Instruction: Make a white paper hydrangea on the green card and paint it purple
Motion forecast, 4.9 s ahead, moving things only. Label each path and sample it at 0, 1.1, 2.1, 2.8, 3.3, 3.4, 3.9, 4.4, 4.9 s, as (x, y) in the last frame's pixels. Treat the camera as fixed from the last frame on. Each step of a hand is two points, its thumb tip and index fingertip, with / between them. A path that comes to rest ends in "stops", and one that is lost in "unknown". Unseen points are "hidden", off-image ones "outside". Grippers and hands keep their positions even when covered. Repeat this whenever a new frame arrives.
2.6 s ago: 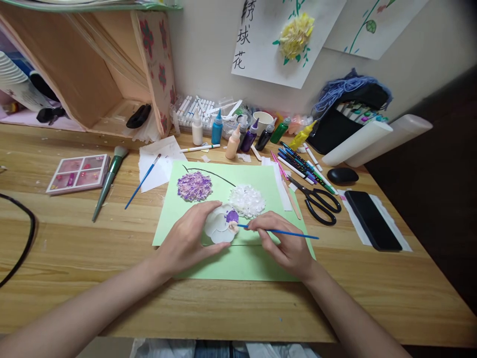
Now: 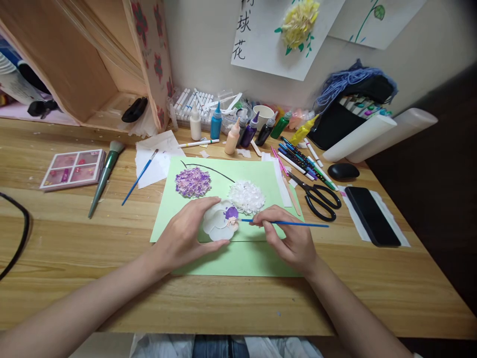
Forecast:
thin blue paintbrush: (281, 223) (284, 219) (285, 226) (284, 229) (288, 220) (293, 218) (284, 203) (294, 198) (289, 201)
left hand: (225, 238)/(220, 202) (225, 239)/(221, 201) (225, 240)/(221, 201) (225, 240)/(220, 202) (226, 243)/(219, 203) (225, 243)/(219, 203) (223, 240)/(216, 200) (222, 238)/(215, 199) (221, 235)/(212, 196)
right hand: (264, 225)/(255, 229) (269, 222)/(259, 229) (267, 227)/(257, 232) (266, 228)/(257, 231) (273, 222)/(264, 228) (277, 220)/(268, 226) (278, 201)/(272, 207) (284, 199)/(277, 203) (282, 200)/(275, 206)

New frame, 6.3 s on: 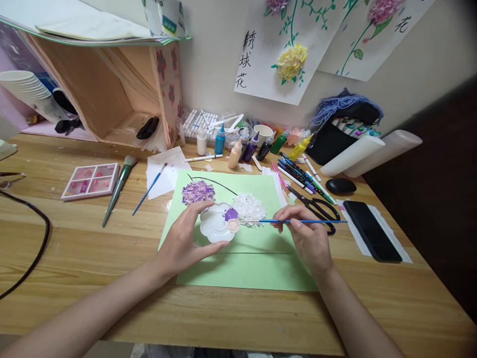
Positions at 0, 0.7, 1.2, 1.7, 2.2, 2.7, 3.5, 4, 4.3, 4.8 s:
thin blue paintbrush: (297, 221) (291, 241) (296, 232) (293, 211) (294, 208) (299, 205) (279, 218) (279, 218) stops
right hand: (287, 217)/(279, 221) (274, 235)/(265, 238) (284, 224)/(275, 229) (283, 207)/(275, 209) (286, 203)/(279, 207) (287, 202)/(281, 206) (282, 214)/(273, 220) (279, 214)/(273, 217) (282, 217)/(277, 219) (277, 221)/(273, 226)

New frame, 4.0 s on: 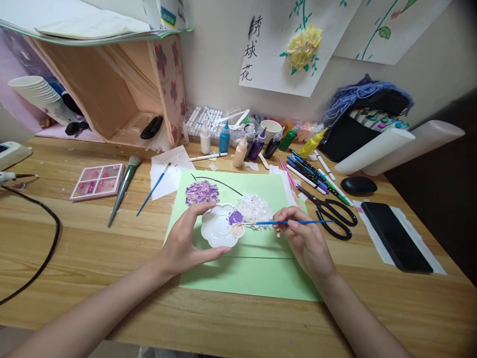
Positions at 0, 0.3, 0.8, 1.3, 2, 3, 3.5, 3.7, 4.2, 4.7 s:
thin blue paintbrush: (288, 223) (291, 224) (288, 227) (303, 220) (290, 244) (292, 236) (290, 237) (290, 240) (288, 239) (286, 240)
right hand: (288, 218)/(281, 222) (291, 222)/(285, 224) (285, 226)/(280, 231) (306, 218)/(295, 223) (278, 238)/(264, 240) (283, 229)/(269, 237) (280, 233)/(266, 240) (279, 235)/(265, 242) stops

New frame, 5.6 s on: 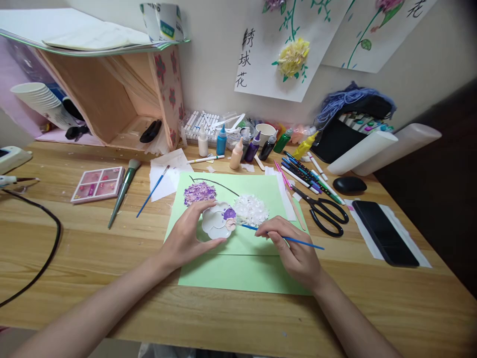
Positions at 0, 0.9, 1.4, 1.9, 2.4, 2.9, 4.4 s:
thin blue paintbrush: (277, 236) (277, 238) (278, 239) (279, 238) (282, 235) (290, 228) (292, 223)
right hand: (268, 233)/(257, 240) (269, 234)/(257, 241) (270, 234)/(258, 241) (272, 235)/(258, 242) (273, 230)/(261, 239) (283, 223)/(269, 231) (288, 217)/(273, 220)

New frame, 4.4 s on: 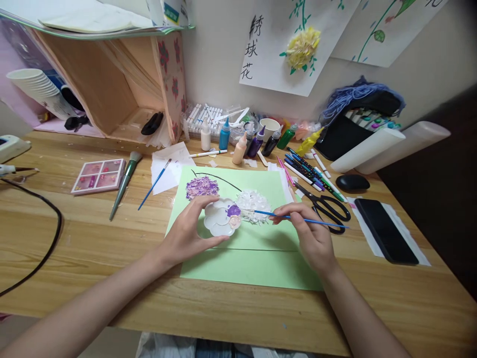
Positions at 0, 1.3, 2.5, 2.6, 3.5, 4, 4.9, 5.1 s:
thin blue paintbrush: (297, 219) (292, 223) (286, 231) (287, 229) (282, 234) (283, 232) (281, 229) (284, 226)
right hand: (292, 212)/(277, 215) (286, 218)/(270, 221) (275, 226)/(265, 233) (275, 224)/(265, 231) (273, 228)/(262, 235) (275, 225)/(264, 234) (275, 223)/(263, 230) (276, 222)/(264, 230)

